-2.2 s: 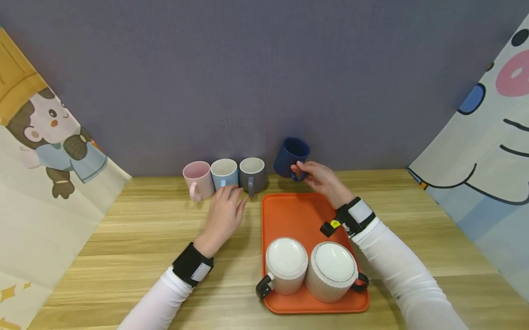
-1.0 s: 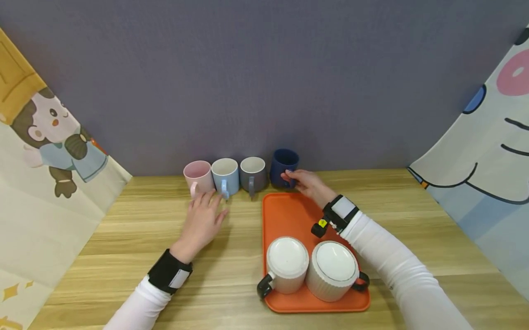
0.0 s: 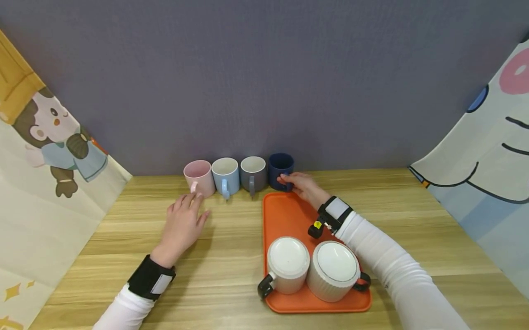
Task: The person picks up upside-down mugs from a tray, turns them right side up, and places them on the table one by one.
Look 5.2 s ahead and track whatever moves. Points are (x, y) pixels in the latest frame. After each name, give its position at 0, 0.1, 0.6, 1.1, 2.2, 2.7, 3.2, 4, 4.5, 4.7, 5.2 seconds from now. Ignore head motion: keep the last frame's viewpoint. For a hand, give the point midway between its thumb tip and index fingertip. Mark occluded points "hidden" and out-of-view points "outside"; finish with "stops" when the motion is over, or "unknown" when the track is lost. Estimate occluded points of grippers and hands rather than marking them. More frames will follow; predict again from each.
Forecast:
left hand: (206, 205) (205, 205) (204, 205) (204, 205) (215, 200) (220, 199) (228, 197) (244, 195) (255, 193) (261, 192) (267, 192)
right hand: (284, 176) (284, 176) (283, 178) (284, 178) (317, 181) (332, 198) (348, 229) (364, 272) (362, 279) stops

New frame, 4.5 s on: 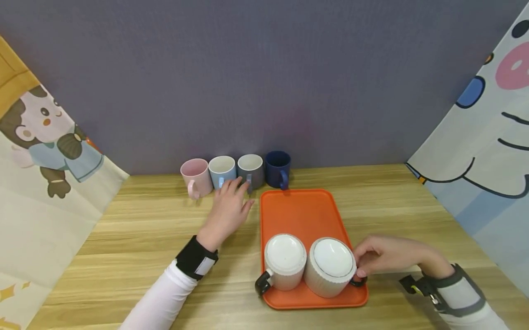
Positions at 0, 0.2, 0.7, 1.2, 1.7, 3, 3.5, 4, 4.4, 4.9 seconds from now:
large white ribbed mug with black rim and handle: (331, 267) (331, 267) (331, 267) (330, 266) (329, 262) (324, 204) (317, 184) (308, 170) (301, 160) (295, 155)
left hand: (252, 192) (258, 191) (265, 191) (263, 191) (263, 191) (267, 180) (269, 179) (275, 181) (284, 185) (300, 192)
right hand: (361, 278) (361, 278) (363, 279) (361, 273) (360, 262) (354, 209) (346, 188) (337, 174) (331, 164) (323, 159)

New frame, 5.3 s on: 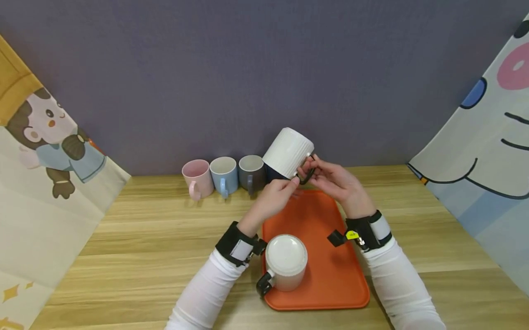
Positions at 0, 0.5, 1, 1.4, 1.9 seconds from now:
large white ribbed mug with black rim and handle: (288, 153) (284, 149) (283, 146) (280, 146) (279, 144)
left hand: (303, 186) (296, 177) (285, 172) (279, 170) (274, 167)
right hand: (315, 158) (308, 160) (300, 163) (297, 166) (293, 166)

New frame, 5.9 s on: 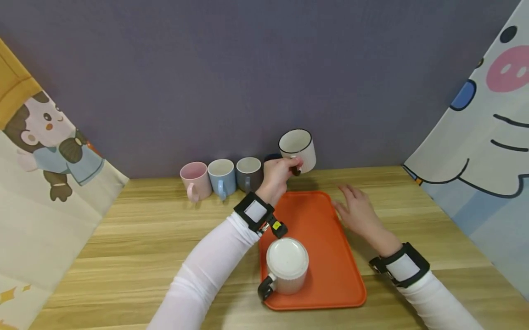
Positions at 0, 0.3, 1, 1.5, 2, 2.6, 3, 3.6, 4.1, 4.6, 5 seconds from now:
large white ribbed mug with black rim and handle: (298, 150) (302, 153) (305, 157) (305, 160) (304, 162) (303, 165) stops
left hand: (304, 159) (309, 160) (314, 164) (313, 166) (309, 169) (309, 172) (310, 173) (312, 173) (304, 170) (281, 170) (267, 179)
right hand: (341, 195) (349, 198) (367, 204) (378, 208) (386, 212) (395, 215) unknown

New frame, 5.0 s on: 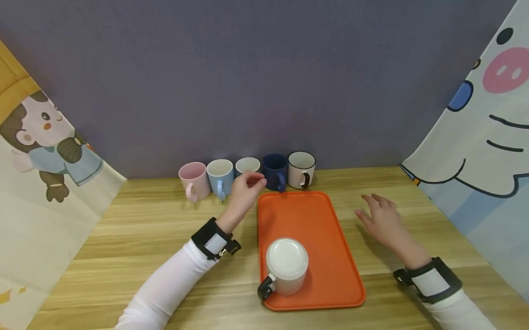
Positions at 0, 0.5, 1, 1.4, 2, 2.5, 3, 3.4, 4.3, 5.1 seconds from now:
smaller white ribbed mug with black handle: (287, 266) (287, 266) (287, 266) (287, 266) (287, 266) (287, 266) (287, 266) (287, 266) (289, 264) (285, 244)
left hand: (266, 179) (257, 193) (256, 209) (258, 227) (265, 260) (273, 293) (275, 293) (273, 292) (274, 288) (272, 261)
right hand: (364, 205) (353, 203) (343, 200) (336, 200) (327, 201) (321, 201) (320, 201) (317, 199) (307, 201) unknown

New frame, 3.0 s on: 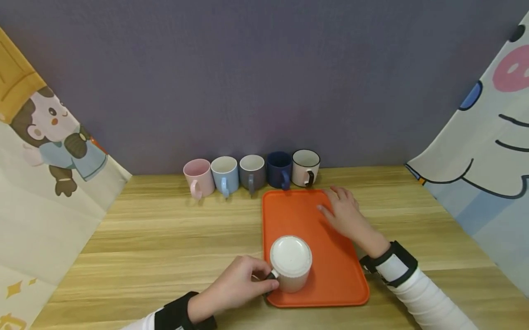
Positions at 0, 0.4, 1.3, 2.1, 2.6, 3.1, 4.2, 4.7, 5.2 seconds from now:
smaller white ribbed mug with black handle: (291, 263) (290, 263) (292, 262) (289, 242) (282, 211) (276, 187) (275, 164) (279, 155) (285, 149)
left hand: (279, 290) (277, 289) (277, 285) (276, 259) (272, 228) (270, 203) (272, 180) (276, 171) (282, 165)
right hand: (324, 199) (321, 197) (311, 199) unknown

